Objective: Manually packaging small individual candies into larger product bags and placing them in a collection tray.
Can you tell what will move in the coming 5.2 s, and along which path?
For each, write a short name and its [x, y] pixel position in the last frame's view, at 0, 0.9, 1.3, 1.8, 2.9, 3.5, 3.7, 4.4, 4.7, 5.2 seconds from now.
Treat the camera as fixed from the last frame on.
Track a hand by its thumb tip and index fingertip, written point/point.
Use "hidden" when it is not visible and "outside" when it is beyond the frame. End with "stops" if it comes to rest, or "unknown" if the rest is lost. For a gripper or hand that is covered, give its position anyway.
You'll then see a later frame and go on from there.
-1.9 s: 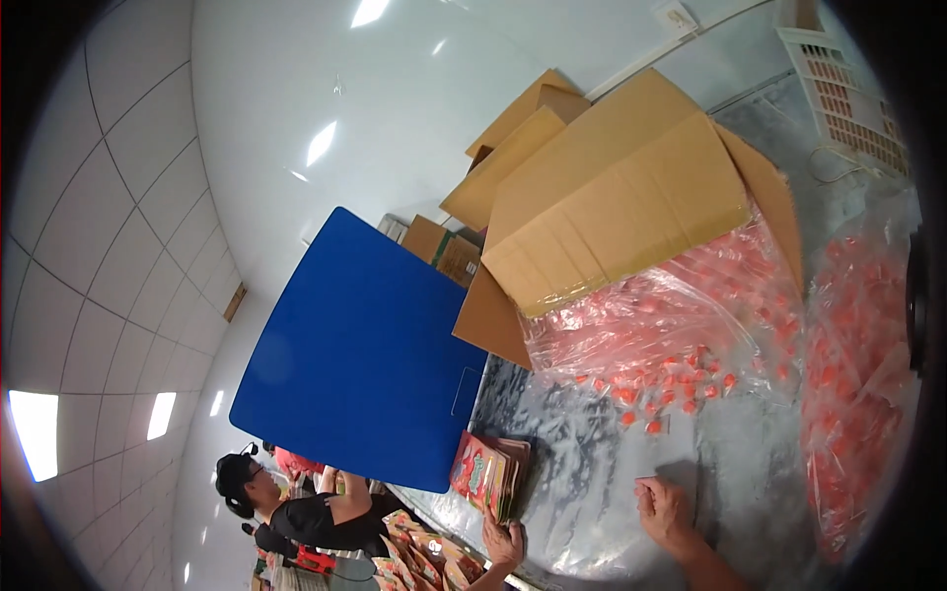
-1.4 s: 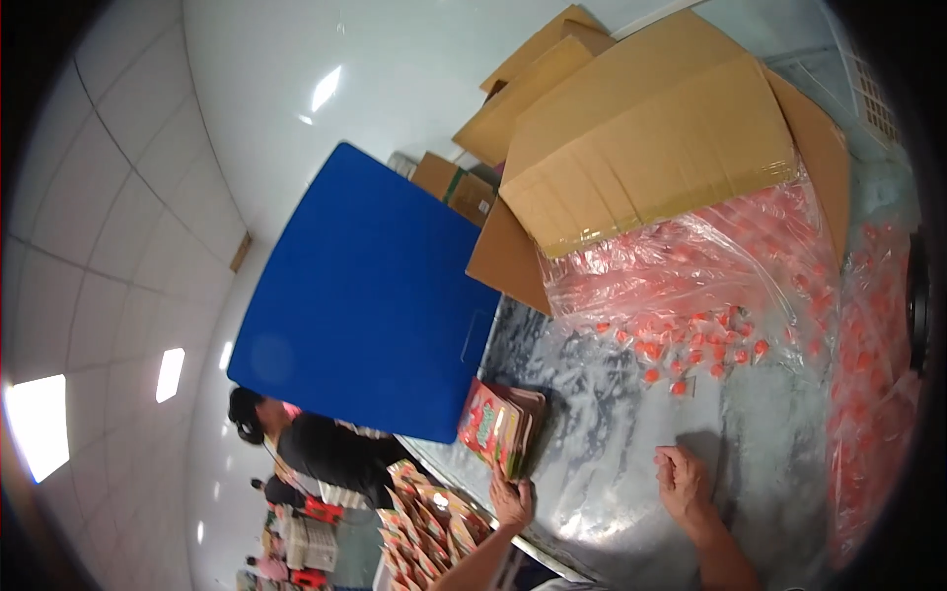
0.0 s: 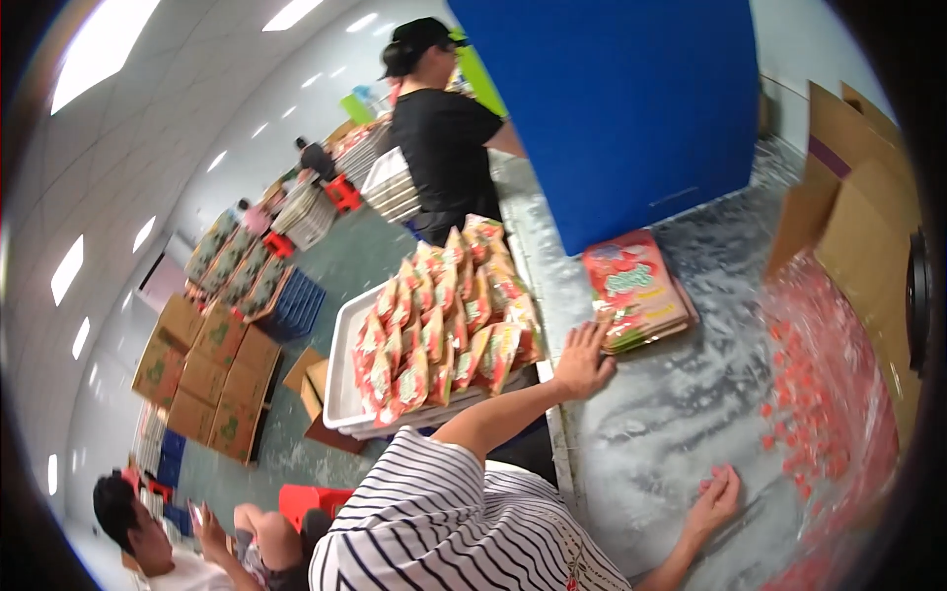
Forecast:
pile of wrapped red candies: [806, 406] [806, 406] [806, 406] [806, 406] [806, 406] [773, 409] [754, 432] [711, 460] [721, 471] [748, 450]
right hand: [721, 472]/[722, 463] [703, 457]/[706, 446] [702, 460]/[706, 448] [709, 456]/[711, 445] [738, 467]/[756, 464] [773, 381]/[796, 378] [788, 422]/[818, 407] [746, 532]/[772, 526] [639, 536]/[704, 529] [685, 488]/[725, 473]

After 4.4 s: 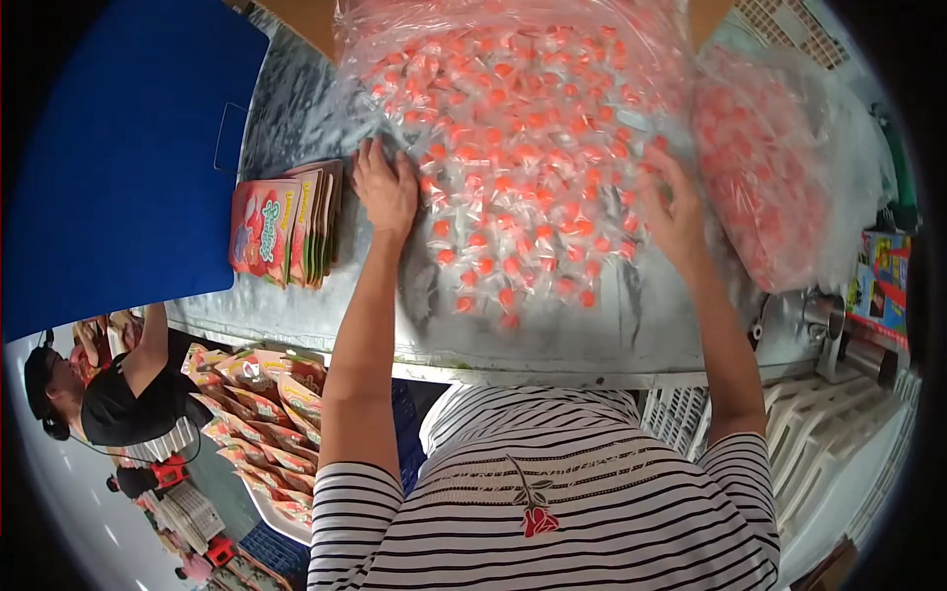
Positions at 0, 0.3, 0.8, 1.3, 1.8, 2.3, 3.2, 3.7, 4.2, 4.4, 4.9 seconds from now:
red printed candy pouch: [263, 228] [263, 228] [263, 228] [270, 217] [272, 218] [388, 280] [449, 336] [444, 357] [446, 363] [443, 377] [437, 390]
pile of wrapped red candies: [521, 192] [543, 193] [534, 156] [525, 151] [531, 144] stops
left hand: [404, 155]/[373, 138] [499, 290]/[459, 235] [509, 257]/[483, 206] [332, 221]/[305, 208] [298, 231]/[302, 231] [449, 298]/[446, 297] [496, 319]/[505, 323] [494, 393]/[505, 363] [488, 394]/[487, 376] [483, 416]/[495, 391] [481, 406]/[484, 405]
right hand: [634, 178]/[645, 146] [575, 302]/[603, 227] [539, 234]/[546, 181] [521, 236]/[522, 189] [524, 227]/[527, 185] [471, 298]/[482, 278] [508, 293]/[509, 291] [515, 353]/[511, 340] [503, 361]/[502, 346] [501, 351]/[496, 337] [490, 303]/[486, 257]

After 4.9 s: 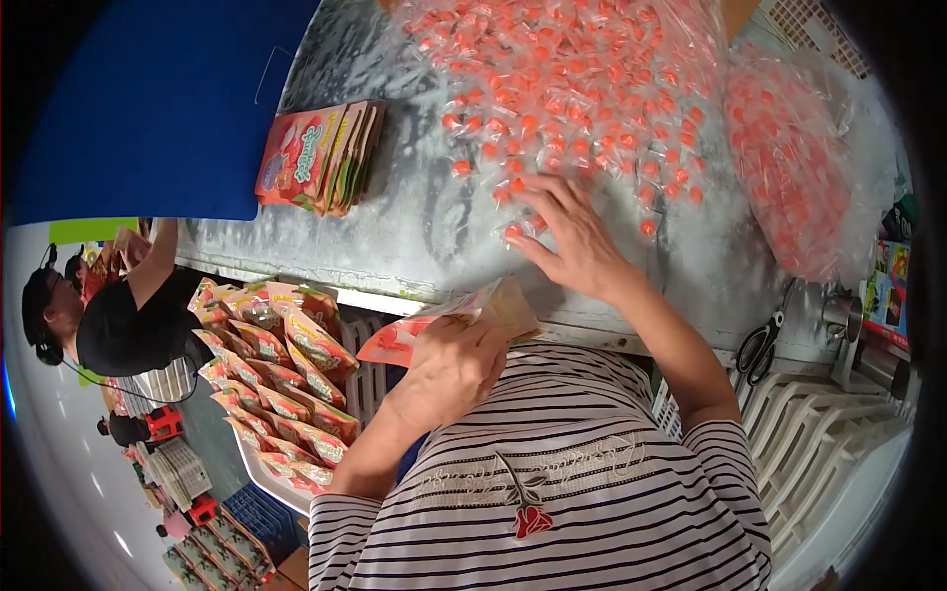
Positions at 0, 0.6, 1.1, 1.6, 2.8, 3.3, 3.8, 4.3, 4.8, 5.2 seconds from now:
red printed candy pouch: [451, 325] [441, 331] [435, 332] [442, 330] [438, 329] [441, 333] [440, 328] [446, 320] [409, 349] [423, 325]
handful of wrapped red candies: [533, 214] [540, 241] [540, 241] [543, 241] [549, 242] [549, 242] [549, 242] [540, 249] [568, 237] [555, 242]
left hand: [496, 353]/[499, 351] [479, 349]/[473, 346] [465, 351]/[456, 348] [471, 348]/[465, 343] [475, 349]/[468, 347] [482, 352]/[471, 353] [479, 352]/[468, 352] [482, 343]/[471, 340] [465, 344]/[447, 337] [484, 325]/[459, 315]
right hand: [514, 248]/[514, 201] [575, 178]/[561, 154] [642, 195]/[635, 178] [600, 239]/[596, 225] [547, 171]/[548, 152] [492, 164]/[486, 154] [540, 137]/[530, 136] [522, 270]/[523, 212] [544, 247]/[539, 223] [544, 201]/[547, 198]

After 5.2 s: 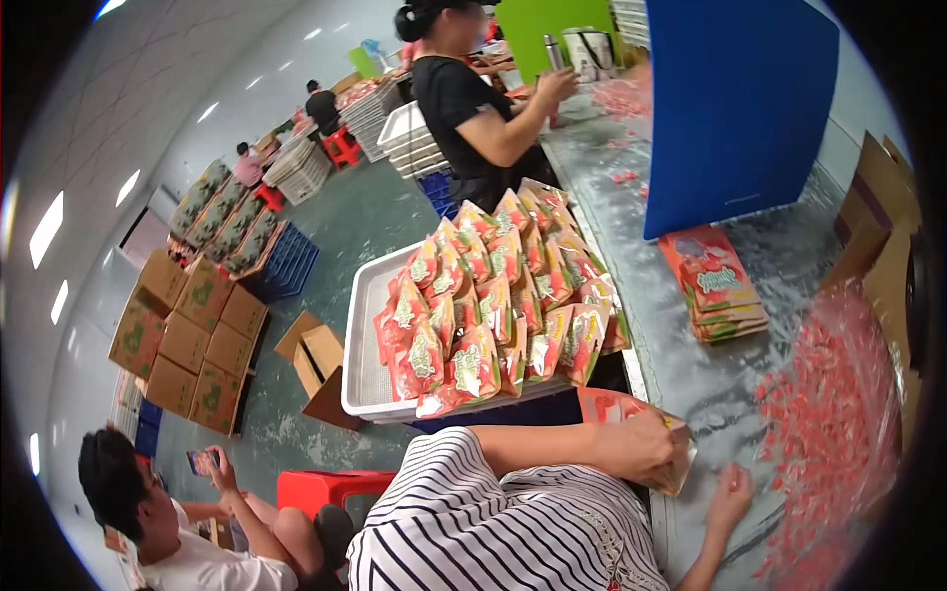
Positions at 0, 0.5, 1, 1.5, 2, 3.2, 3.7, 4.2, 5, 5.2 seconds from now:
red printed candy pouch: [636, 431] [661, 438] [659, 467] [691, 460] [695, 448] [671, 427] [668, 431] [661, 433] [671, 435] [690, 453]
handful of wrapped red candies: [713, 492] [717, 482] [721, 498] [726, 514] [719, 485] hidden hidden hidden hidden hidden
handful of wrapped red candies: hidden hidden hidden hidden hidden [741, 462] [738, 466] [727, 470] [717, 462] [717, 478]
left hand: [653, 476]/[655, 455] [671, 501]/[673, 475] [661, 524]/[673, 517] [672, 496]/[683, 492] [678, 498]/[691, 491] [659, 441]/[656, 433] [654, 442]/[651, 436] [643, 450]/[645, 442] [651, 452]/[657, 444] [672, 474]/[683, 462]
right hand: [727, 469]/[728, 470] [702, 474]/[704, 470] [695, 506]/[700, 501] [733, 483]/[721, 481] [735, 470]/[728, 463] [745, 471]/[763, 456] [751, 487]/[761, 475] [763, 431]/[768, 423] [691, 469]/[724, 446] [714, 490]/[721, 484]

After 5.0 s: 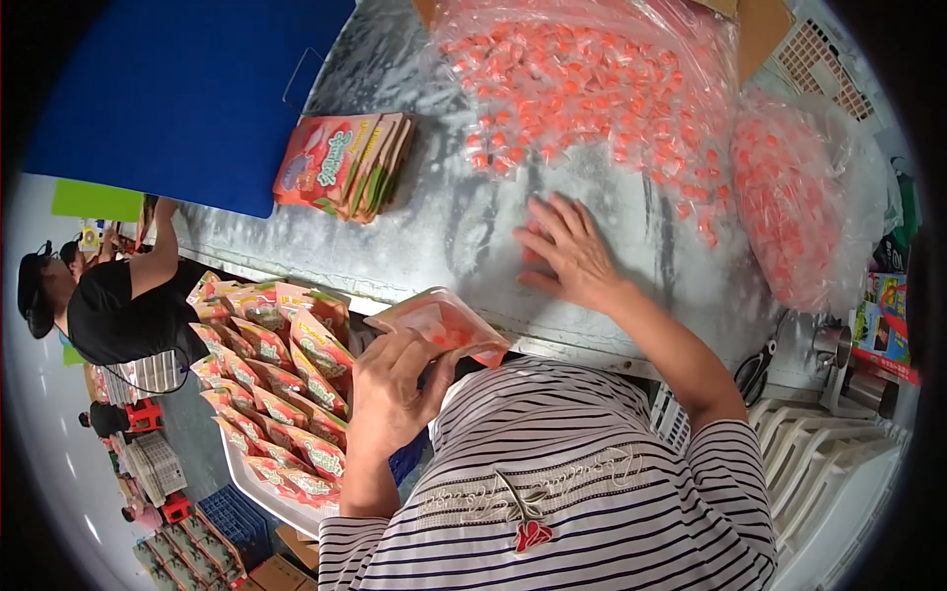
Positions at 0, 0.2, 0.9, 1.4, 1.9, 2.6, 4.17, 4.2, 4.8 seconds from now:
red printed candy pouch: [440, 328] [459, 336] [464, 320] [469, 303] [459, 324] [421, 305] [499, 278] [496, 276] [517, 281]
handful of wrapped red candies: [537, 241] [558, 246] [533, 263] [498, 287] hidden hidden hidden hidden hidden
handful of wrapped red candies: hidden hidden hidden hidden hidden [516, 153] [530, 225] [522, 237] [533, 275]
left hand: [447, 361]/[437, 354] [474, 366]/[462, 355] [480, 354]/[463, 341] [522, 347]/[505, 335] [539, 364]/[529, 356] [435, 336]/[420, 330] [531, 316]/[517, 305] [534, 314]/[520, 304] [553, 324]/[547, 314]
right hand: [528, 274]/[522, 227] [572, 254]/[569, 244] [576, 235]/[570, 221] [498, 291]/[494, 282] [501, 298]/[489, 276] [469, 196]/[471, 153] [537, 179]/[518, 181] [527, 193]/[511, 192] [573, 269]/[552, 263]

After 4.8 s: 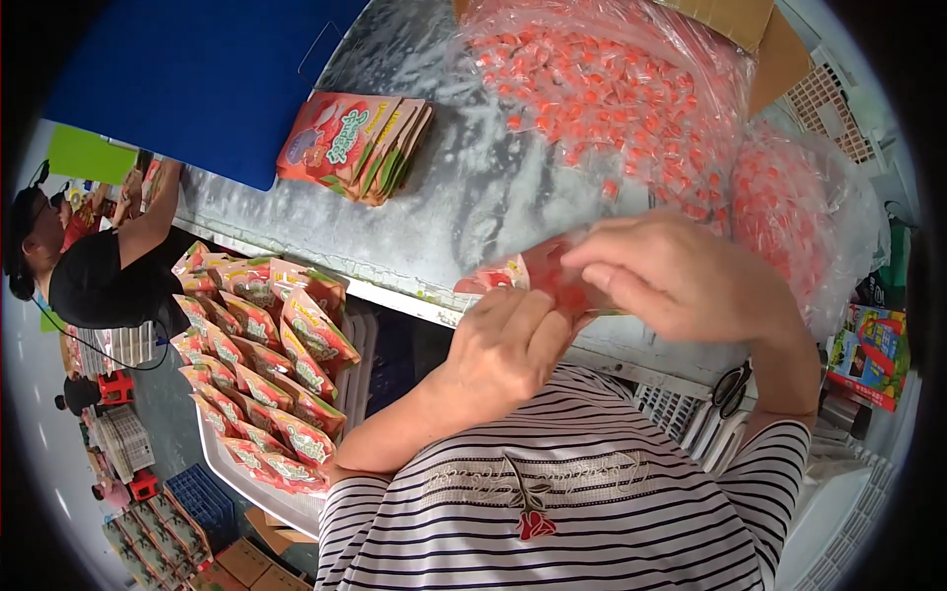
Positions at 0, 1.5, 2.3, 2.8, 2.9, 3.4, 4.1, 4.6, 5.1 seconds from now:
red printed candy pouch: [536, 278] [553, 263] [544, 286] [520, 278] [509, 284] [351, 285] [317, 445] [345, 432] [344, 424]
bunch of filled candy pouches: [237, 436] [237, 436] [237, 436] [237, 436] [237, 436] [237, 436] [250, 425] [250, 392] [248, 382]
left hand: [565, 322]/[564, 312] [483, 241]/[504, 247] [514, 269]/[517, 265] [461, 284]/[482, 293] [444, 292]/[471, 311] [355, 347]/[261, 331] [240, 443]/[230, 443] [229, 410]/[220, 413] [223, 400]/[221, 398]
right hand: [599, 272]/[579, 264] [598, 244]/[593, 208] [572, 263]/[564, 246] [544, 264]/[532, 256] [545, 269]/[530, 259] [378, 266]/[380, 269] [367, 351]/[365, 343] [415, 273]/[423, 269] [439, 288]/[446, 283]

